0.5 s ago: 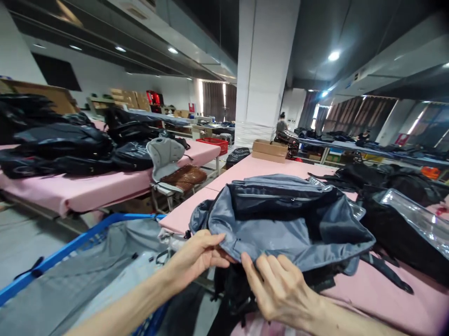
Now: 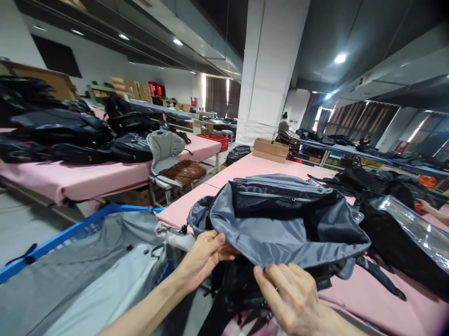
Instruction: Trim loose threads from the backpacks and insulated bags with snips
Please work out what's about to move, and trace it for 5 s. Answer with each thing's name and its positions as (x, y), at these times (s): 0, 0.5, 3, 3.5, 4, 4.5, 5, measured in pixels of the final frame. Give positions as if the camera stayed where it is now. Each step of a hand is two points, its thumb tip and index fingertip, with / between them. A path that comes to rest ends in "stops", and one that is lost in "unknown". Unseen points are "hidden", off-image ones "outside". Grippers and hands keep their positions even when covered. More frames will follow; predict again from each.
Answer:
black bag with gray lining: (277, 238) (275, 239) hidden hidden (269, 234) (253, 227) (265, 229)
small black thread snips: hidden hidden (396, 251) (398, 242) (428, 289) (331, 214) (330, 202)
right hand: (266, 285)/(255, 269) (261, 280)/(251, 276) (381, 245)/(383, 245) (375, 237)/(375, 243) (385, 274)/(388, 276) (330, 216)/(324, 209) (320, 202)/(322, 207)

